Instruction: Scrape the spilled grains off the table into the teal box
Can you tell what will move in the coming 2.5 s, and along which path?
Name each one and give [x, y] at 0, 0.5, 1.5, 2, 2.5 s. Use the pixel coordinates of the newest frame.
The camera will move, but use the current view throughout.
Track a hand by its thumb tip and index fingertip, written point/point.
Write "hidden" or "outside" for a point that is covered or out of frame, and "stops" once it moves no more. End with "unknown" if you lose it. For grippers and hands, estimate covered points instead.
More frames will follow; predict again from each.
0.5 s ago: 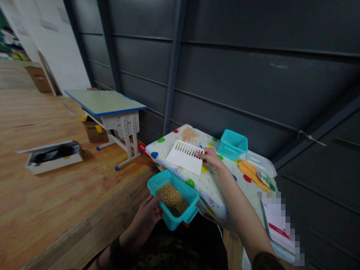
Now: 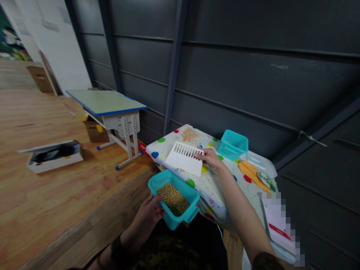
white slotted plastic scraper: [184, 158] [184, 160] [198, 160] [201, 170] [201, 172]
right hand: [193, 156]/[195, 158] [192, 159]/[195, 161] [207, 161]/[209, 169] [208, 169]/[215, 179] [210, 173]/[215, 182]

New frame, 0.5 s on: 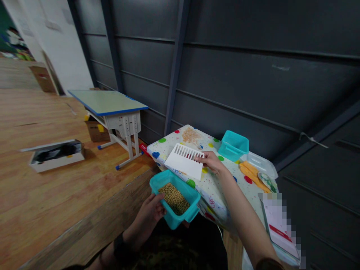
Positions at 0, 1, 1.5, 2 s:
white slotted plastic scraper: [185, 160] [198, 161] [202, 170] [202, 172]
right hand: [193, 159]/[195, 161] [207, 162]/[210, 169] [209, 170]/[215, 180] [210, 173]/[215, 182]

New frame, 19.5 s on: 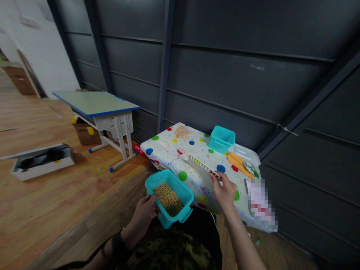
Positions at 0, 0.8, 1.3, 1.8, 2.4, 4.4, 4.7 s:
teal box of yellow grains: [169, 197] [169, 196] [170, 197] [172, 198] [178, 198] hidden [170, 194]
white slotted plastic scraper: [200, 168] [200, 158] [198, 160] [202, 165] [191, 181] [190, 154] [191, 153]
right hand: [213, 173]/[211, 174] [211, 160]/[209, 162] [208, 164]/[207, 166] [214, 172]/[213, 173] [206, 194]/[200, 191] [199, 155]/[199, 157] [200, 155]/[200, 156]

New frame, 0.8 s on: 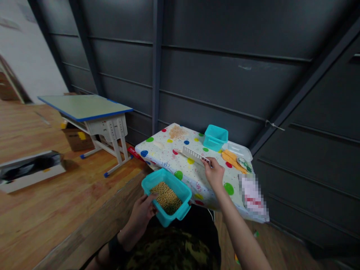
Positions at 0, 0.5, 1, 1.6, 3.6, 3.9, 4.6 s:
teal box of yellow grains: [166, 197] [167, 197] [169, 198] [174, 197] hidden [167, 194] [167, 194]
white slotted plastic scraper: [195, 157] [193, 159] [197, 164] [187, 180] [185, 153] [186, 152] [184, 155]
right hand: [205, 158]/[204, 161] [202, 162]/[202, 164] [209, 169]/[208, 170] [201, 191]/[195, 188] [194, 154]/[194, 155] stops

